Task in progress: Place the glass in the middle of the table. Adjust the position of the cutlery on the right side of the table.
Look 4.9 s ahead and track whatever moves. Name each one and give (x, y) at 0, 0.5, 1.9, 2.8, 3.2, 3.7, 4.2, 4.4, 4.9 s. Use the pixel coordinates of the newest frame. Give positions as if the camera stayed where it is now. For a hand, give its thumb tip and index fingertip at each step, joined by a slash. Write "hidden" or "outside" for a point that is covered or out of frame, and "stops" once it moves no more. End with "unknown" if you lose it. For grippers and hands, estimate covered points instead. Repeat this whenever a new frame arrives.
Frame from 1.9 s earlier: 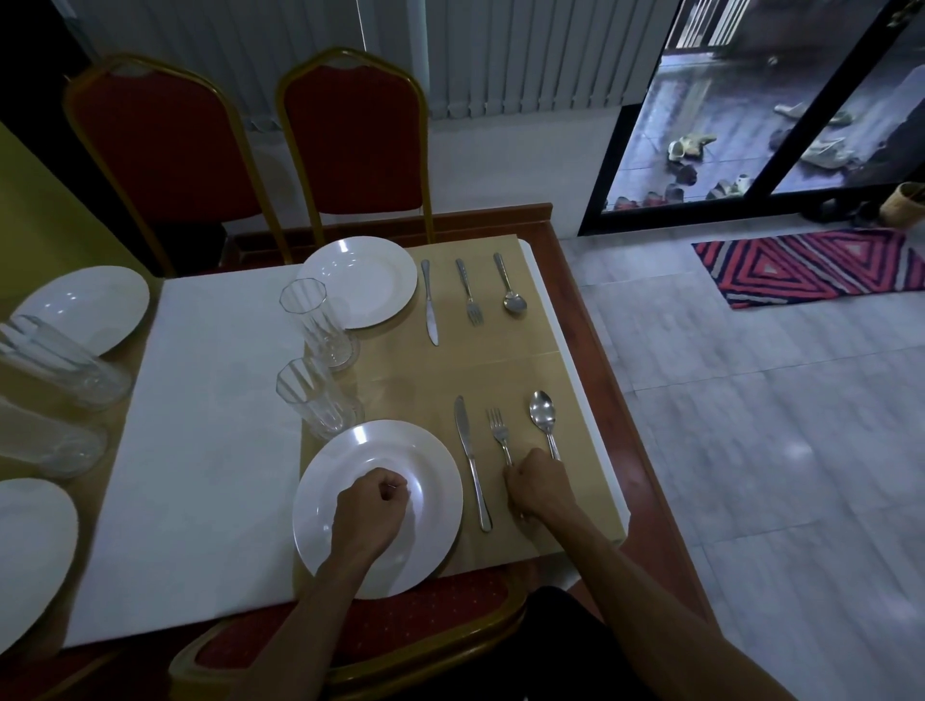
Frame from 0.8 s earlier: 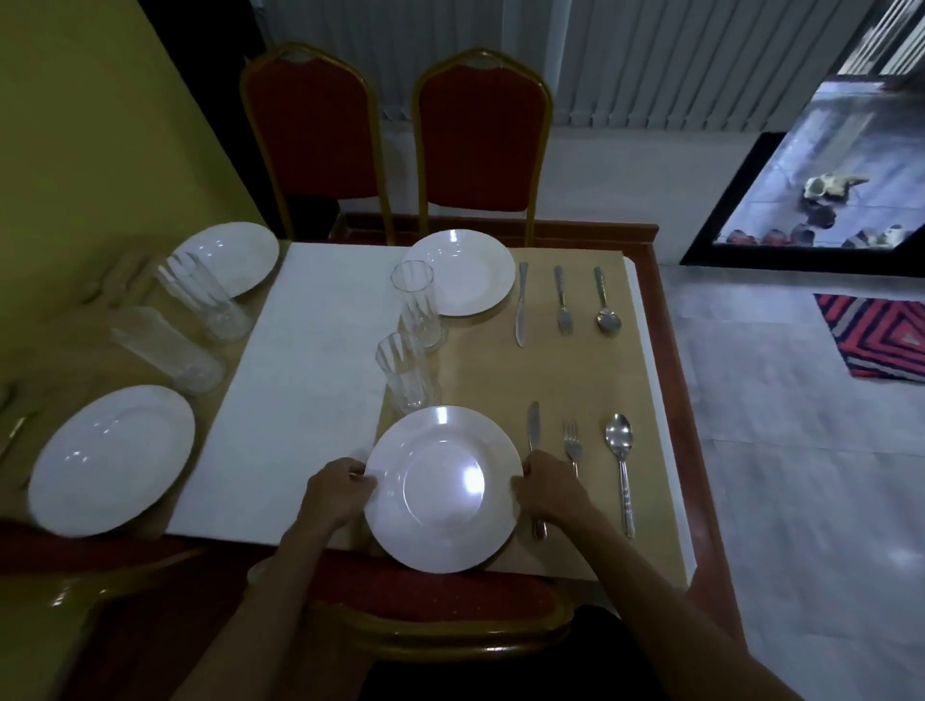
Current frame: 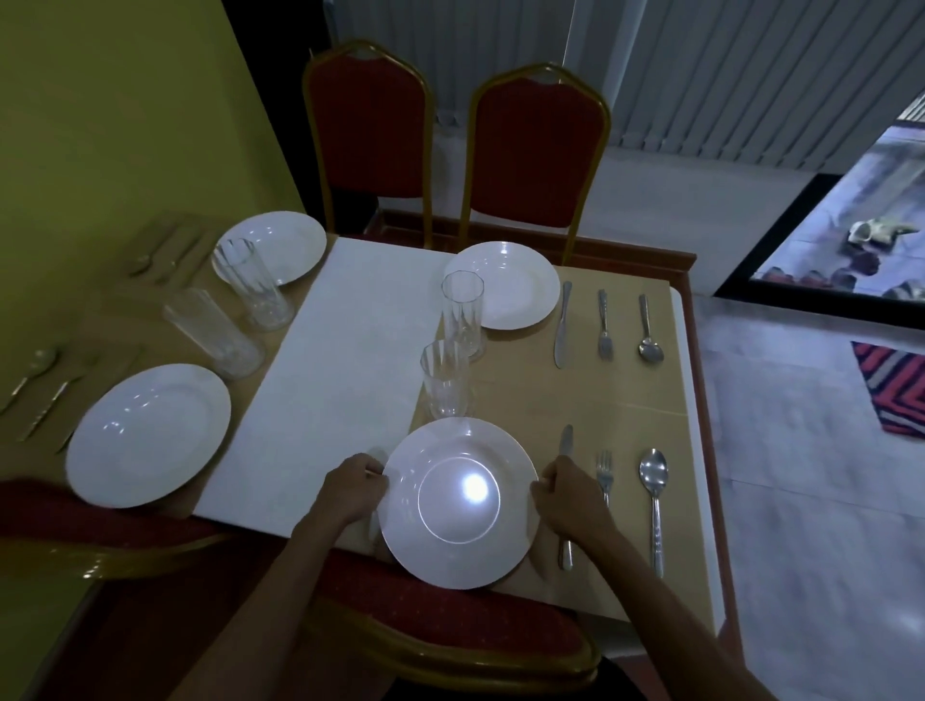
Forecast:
left hand: (385, 478)/(385, 473) (427, 412)/(437, 394) (438, 392)/(438, 376) (460, 345)/(457, 320) (459, 346)/(451, 325) (414, 379)/(414, 365) (493, 446)/(500, 440) (531, 468)/(545, 467) (568, 523)/(582, 514)
right hand: (541, 483)/(546, 485) (481, 421)/(492, 415) (478, 406)/(488, 384) (469, 355)/(483, 345) (471, 359)/(482, 348) (511, 376)/(517, 355) (547, 447)/(544, 432) (575, 484)/(572, 476) (627, 583)/(622, 574)

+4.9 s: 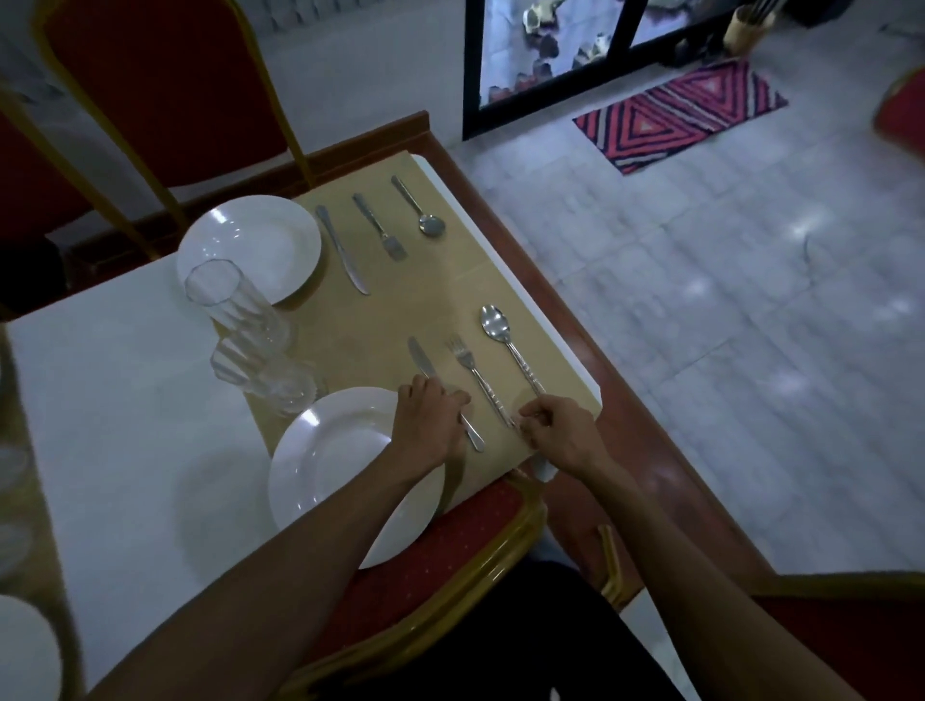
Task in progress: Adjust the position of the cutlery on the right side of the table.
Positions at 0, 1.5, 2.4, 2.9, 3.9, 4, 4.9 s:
left hand: (459, 417)/(466, 400) (434, 380)/(446, 380) (437, 387)/(441, 386) (431, 383)/(438, 384) (466, 376)/(466, 381) (468, 378)/(466, 383) (475, 364)/(478, 359)
right hand: (528, 422)/(521, 418) (475, 429)/(484, 430) (463, 438)/(473, 432) (479, 423)/(486, 428) (498, 411)/(495, 413) (498, 412)/(497, 414) (544, 373)/(546, 382)

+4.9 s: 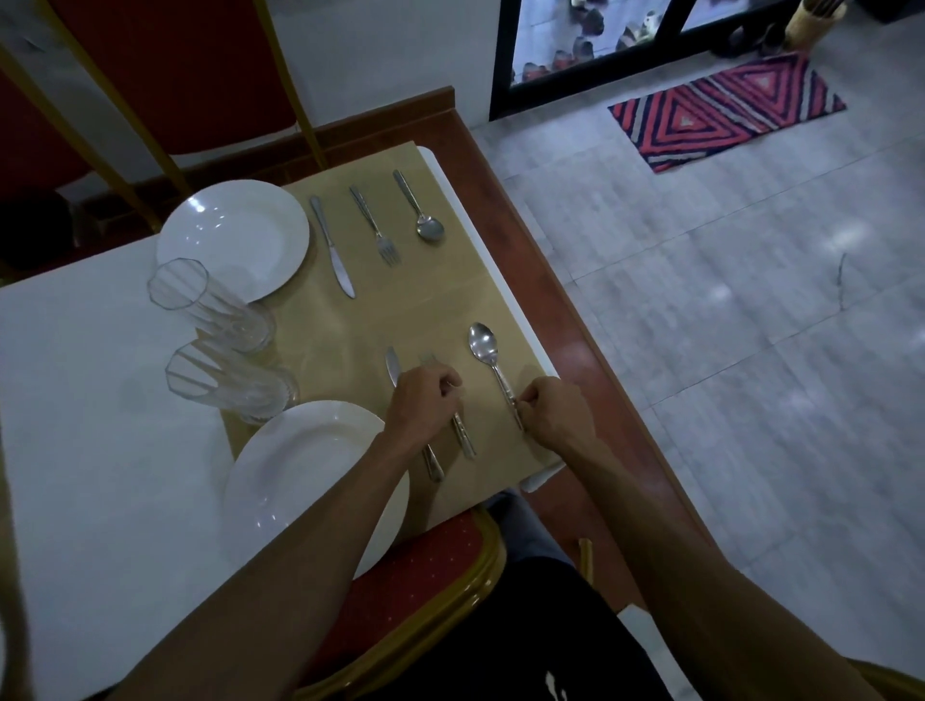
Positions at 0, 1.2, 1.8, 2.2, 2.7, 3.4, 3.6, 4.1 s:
left hand: (454, 390)/(458, 383) (456, 412)/(452, 413) (459, 415)/(457, 412) (457, 414)/(453, 409) (455, 419)/(452, 414) (453, 411)/(448, 413) (452, 412)/(450, 411) (454, 406)/(458, 407)
right hand: (526, 405)/(528, 414) (510, 397)/(519, 401) (501, 396)/(513, 401) (504, 395)/(518, 401) (504, 396)/(520, 401) stops

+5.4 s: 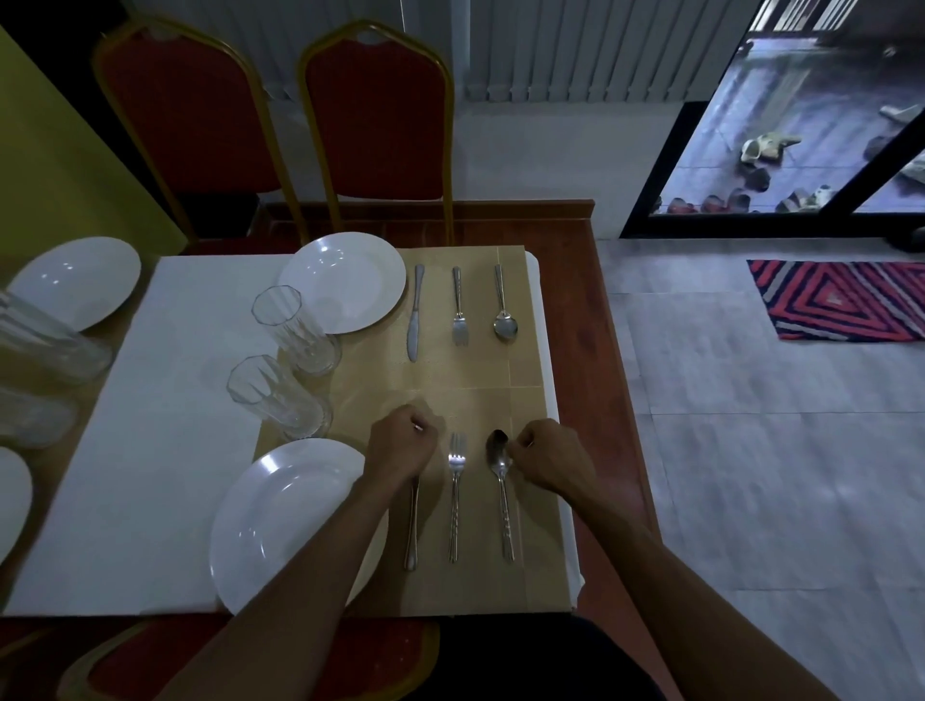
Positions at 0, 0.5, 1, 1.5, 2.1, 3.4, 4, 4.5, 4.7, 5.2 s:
left hand: (427, 425)/(429, 430) (383, 358)/(371, 348) (380, 357)/(366, 340) stops
right hand: (510, 443)/(522, 462) (494, 369)/(500, 380) (507, 294)/(510, 297) (499, 305)/(508, 310) (491, 299)/(507, 308) (453, 296)/(467, 298) (415, 298)/(426, 302) (429, 302)/(436, 300) stops

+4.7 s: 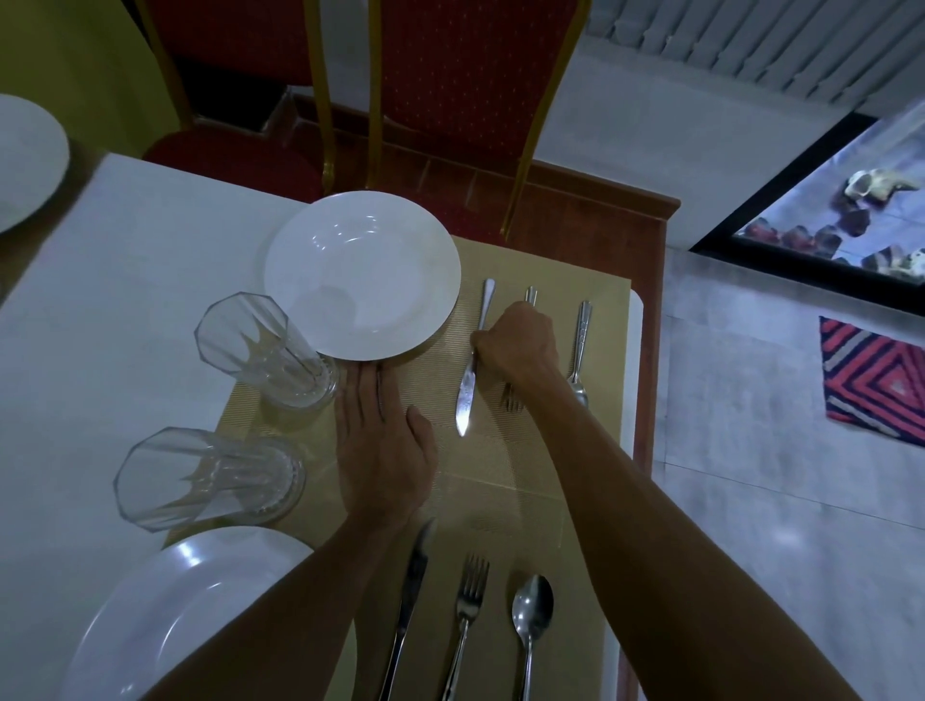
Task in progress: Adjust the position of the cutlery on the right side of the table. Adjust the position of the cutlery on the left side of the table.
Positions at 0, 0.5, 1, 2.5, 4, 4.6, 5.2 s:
left hand: (402, 408)/(379, 366) (404, 408)/(379, 367) (403, 408)/(379, 368) (259, 639)/(300, 641) outside outside outside
right hand: (483, 335)/(496, 340) (478, 331)/(493, 343) (477, 330)/(494, 340) (272, 610)/(261, 640) outside outside outside

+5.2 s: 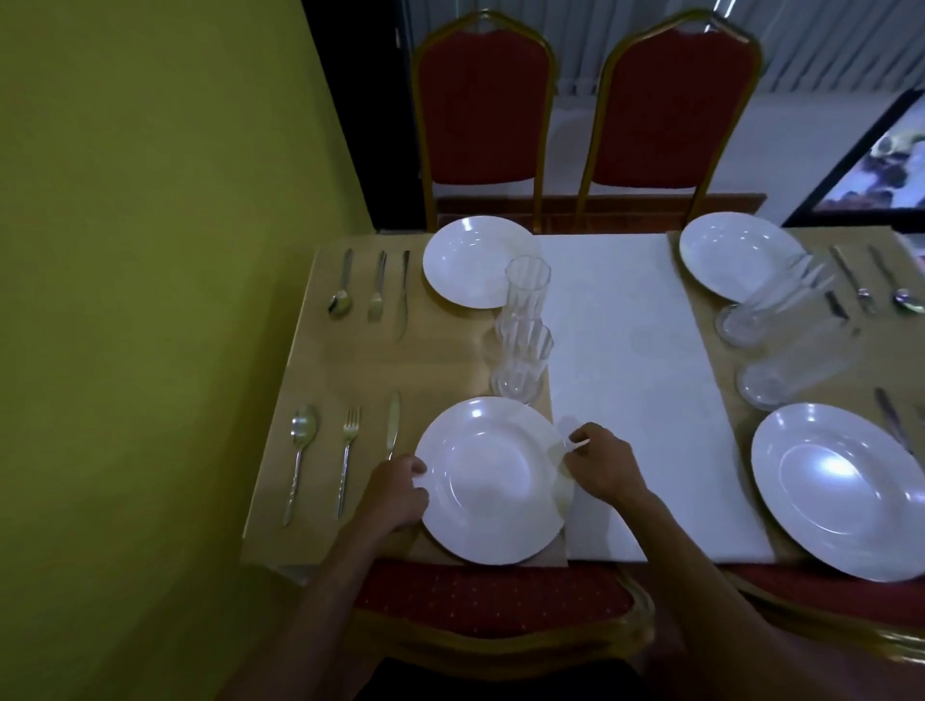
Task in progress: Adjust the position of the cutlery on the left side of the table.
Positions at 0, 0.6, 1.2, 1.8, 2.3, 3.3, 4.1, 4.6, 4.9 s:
left hand: (417, 492)/(421, 467) (356, 475)/(365, 464) (342, 471)/(324, 470) (339, 470)/(324, 469) (346, 473)/(332, 475) (328, 456)/(323, 479) (296, 468)/(288, 476) (298, 464)/(291, 465) (297, 463)/(288, 464)
right hand: (573, 456)/(572, 443) (484, 452)/(484, 456) (366, 461)/(377, 457) (380, 455)/(389, 452) (386, 457)/(396, 451) (377, 457)/(394, 452) (343, 473)/(357, 472) (342, 469)/(355, 460) (343, 470)/(355, 464)

